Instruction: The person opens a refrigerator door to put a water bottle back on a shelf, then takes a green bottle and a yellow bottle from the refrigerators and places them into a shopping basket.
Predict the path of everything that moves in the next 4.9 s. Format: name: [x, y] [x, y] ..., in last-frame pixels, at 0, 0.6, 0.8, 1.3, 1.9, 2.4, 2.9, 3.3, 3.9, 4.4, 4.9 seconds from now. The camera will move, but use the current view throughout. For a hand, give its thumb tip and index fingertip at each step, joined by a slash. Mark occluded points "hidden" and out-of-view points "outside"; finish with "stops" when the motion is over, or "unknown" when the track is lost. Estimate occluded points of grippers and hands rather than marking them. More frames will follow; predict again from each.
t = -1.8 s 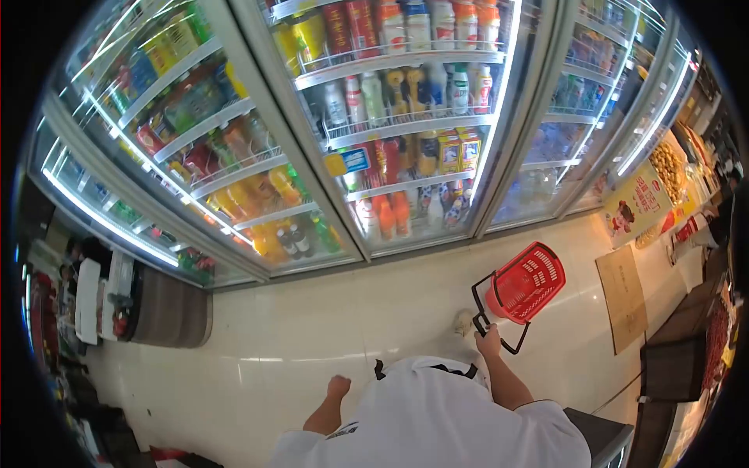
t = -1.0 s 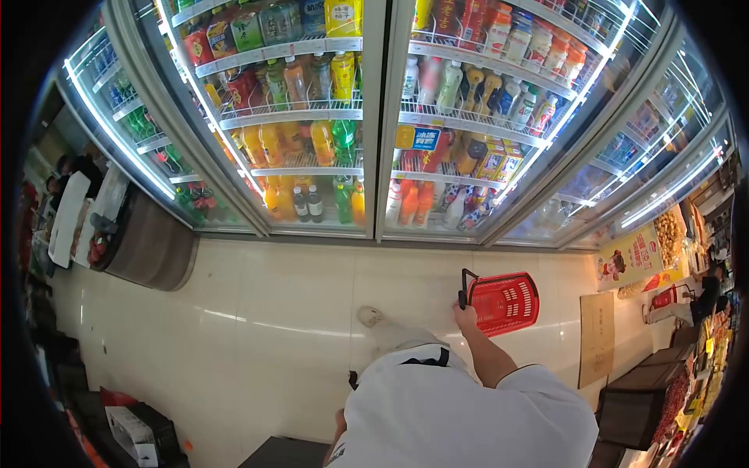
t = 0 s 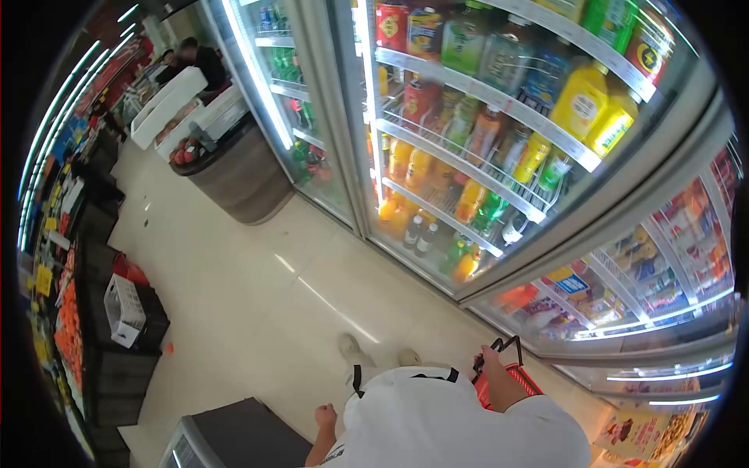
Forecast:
red wheeled shopping basket: [513, 384] [486, 355] [470, 349] [443, 335] [426, 315] [383, 297] [351, 278] [315, 253] [294, 245] [291, 239] [297, 242]
left hand: [331, 403]/[332, 411] [263, 341]/[267, 344] [260, 354]/[262, 358] [250, 347]/[251, 353] [207, 293]/[206, 296] [198, 277]/[200, 280] [224, 217]/[227, 214] [228, 207]/[230, 204] [203, 186]/[205, 189] [201, 173]/[201, 174] [206, 266]/[208, 263]
right hand: [482, 345]/[481, 350] [420, 314]/[419, 320] [399, 299]/[398, 305] [354, 270]/[355, 275] [312, 229]/[313, 232] [279, 202]/[283, 206] [246, 182]/[252, 190] [219, 185]/[219, 188] [249, 251]/[252, 255] [246, 263]/[251, 265] [267, 259]/[271, 262]

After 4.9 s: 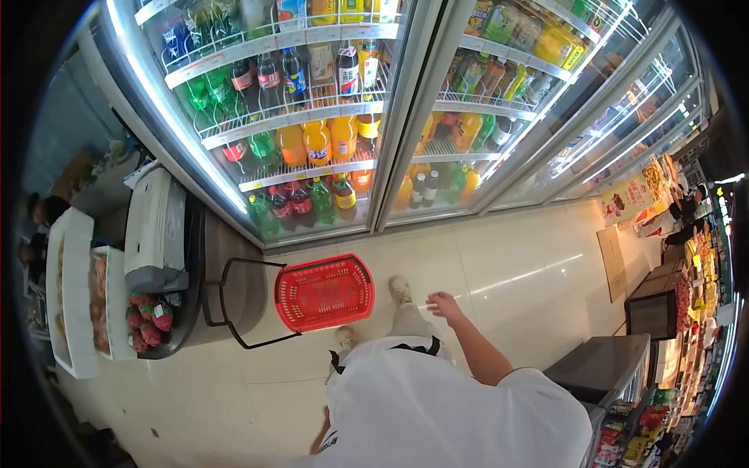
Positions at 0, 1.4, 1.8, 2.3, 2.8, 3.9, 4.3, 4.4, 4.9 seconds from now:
plain glass refrigerator door: [497, 82] [554, 122] [589, 187] [592, 196] [603, 187] [611, 186] [622, 181] [625, 183] [637, 191]
left hand: [330, 393]/[321, 389] [318, 354]/[316, 359] [324, 287]/[318, 289] [422, 252]/[416, 250] [424, 248]/[416, 246] [530, 118]/[527, 115] [545, 82]/[534, 72] [540, 78]/[533, 71] [539, 73]/[531, 69]
right hand: [430, 296]/[428, 297] [515, 172]/[513, 178] [614, 281]/[614, 271] [634, 261]/[638, 265] [639, 260]/[643, 266] [643, 263]/[648, 275] [646, 261]/[651, 272] [646, 266]/[651, 276] [648, 274]/[653, 284]

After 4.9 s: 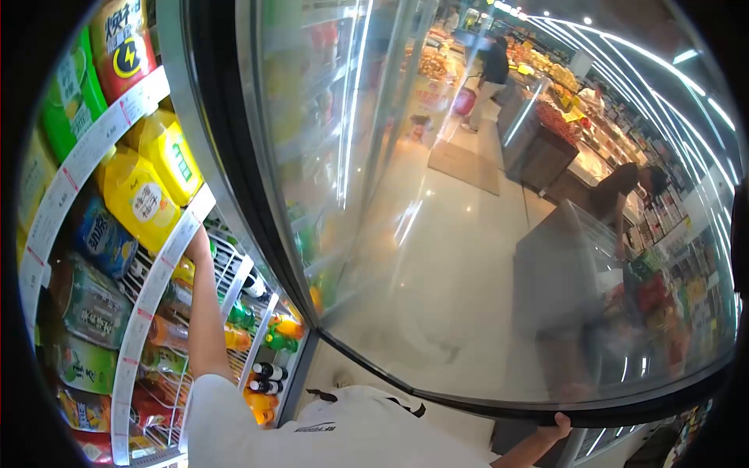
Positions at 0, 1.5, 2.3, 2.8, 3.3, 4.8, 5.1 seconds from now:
plain glass refrigerator door: [468, 240] [433, 224] [455, 245] [459, 296] outside [266, 300] [266, 300]
green-capped drink bottle: hidden [252, 299] outside outside outside hidden hidden
left hand: [194, 212]/[185, 215] [263, 281]/[259, 279] [362, 461]/[354, 465] outside outside outside outside
right hand: [565, 415]/[579, 387] [578, 344]/[581, 317] [571, 325]/[574, 296] [570, 338]/[572, 318] outside outside outside

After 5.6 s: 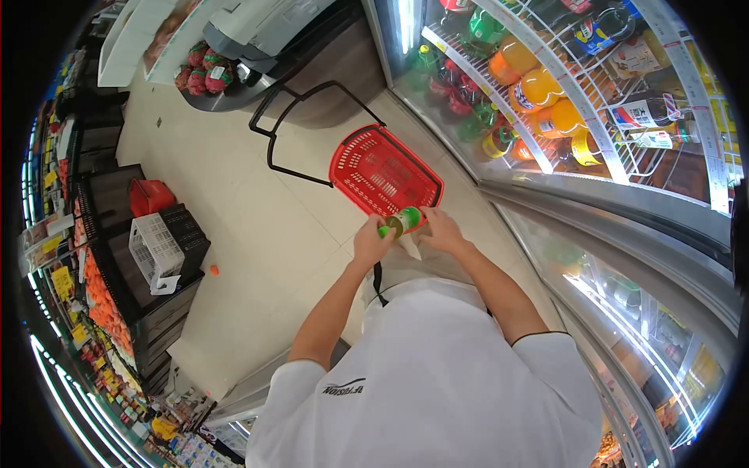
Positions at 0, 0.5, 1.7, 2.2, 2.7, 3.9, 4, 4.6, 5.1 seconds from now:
red wheeled shopping basket: [385, 177] [385, 177] [385, 177] [385, 177] [385, 177] [385, 177] [334, 194] [340, 185] [329, 197]
green-capped drink bottle: [399, 222] [384, 202] [398, 189] stops
left hand: [391, 228]/[380, 224] [378, 198]/[367, 196] [341, 240]/[332, 237] [305, 250]/[301, 249] [241, 211]/[235, 213] [228, 175]/[215, 180] [226, 170]/[215, 175] [234, 150]/[232, 156] [226, 187]/[233, 196]
right hand: [421, 237]/[423, 215] [501, 300]/[507, 296] [486, 276]/[492, 272] [485, 248]/[490, 246] [481, 241]/[485, 240] [434, 309]/[441, 308] [431, 310]/[439, 308] [424, 352]/[430, 352] [412, 315]/[424, 314]

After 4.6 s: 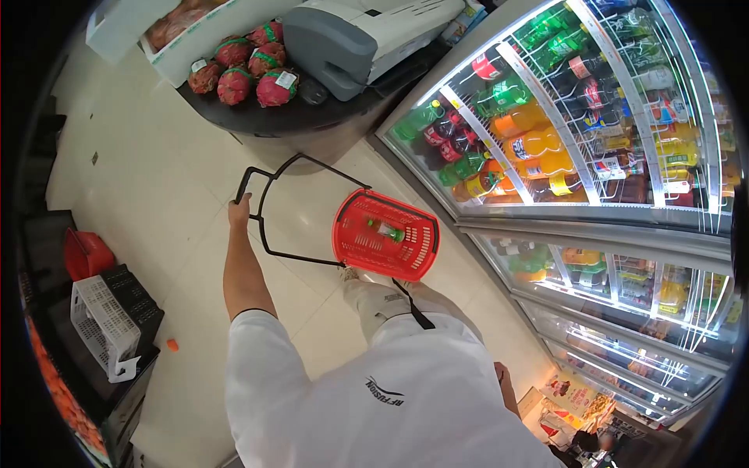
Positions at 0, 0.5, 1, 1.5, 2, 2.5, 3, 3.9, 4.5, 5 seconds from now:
red wheeled shopping basket: [385, 234] [391, 242] [390, 243] [391, 246] [389, 259] [396, 278] [423, 293] [440, 310] [458, 326] [472, 342]
left hand: [248, 193]/[235, 200] [245, 241]/[251, 252] [265, 274]/[268, 288] [311, 343]/[317, 351] [370, 396]/[362, 396] [454, 394]/[459, 394] [507, 383]/[518, 374] [519, 393]/[513, 392] [511, 397]/[505, 397] [526, 399]/[519, 399]
right hand: [490, 363]/[492, 362] [486, 333]/[489, 331] [481, 310]/[485, 303] [501, 305]/[502, 301] [509, 317]/[508, 315] [502, 364]/[499, 357] [518, 387]/[515, 378] [545, 368]/[544, 363] [541, 398]/[539, 397] [541, 406]/[539, 406]

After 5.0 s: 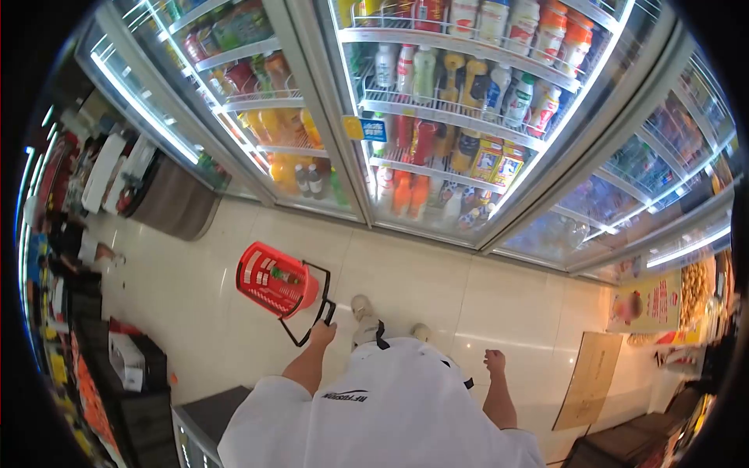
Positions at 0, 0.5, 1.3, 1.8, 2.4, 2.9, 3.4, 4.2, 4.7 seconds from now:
red wheeled shopping basket: [276, 280] [283, 282] [243, 253] [238, 249] [239, 249] [237, 254] [235, 267] [236, 249] [240, 237]
glass refrigerator door with blue sticker: [456, 88] [456, 88] [456, 88] [452, 86] [452, 101] [467, 116] [564, 221] [582, 264] [579, 269]
left hand: [334, 323]/[326, 326] [350, 320]/[342, 324] [298, 258]/[295, 263] [286, 258]/[283, 266] [295, 259]/[292, 264] [289, 264]/[288, 259] [286, 287]/[284, 281] [290, 253]/[284, 247] [295, 247]/[296, 247]
right hand: [486, 350]/[486, 353] [460, 331]/[461, 335] [321, 123]/[333, 117] [314, 108]/[325, 106] [302, 154]/[316, 158] [294, 202]/[304, 202] [335, 301]/[347, 299] [402, 350]/[422, 399] [397, 258]/[407, 262]

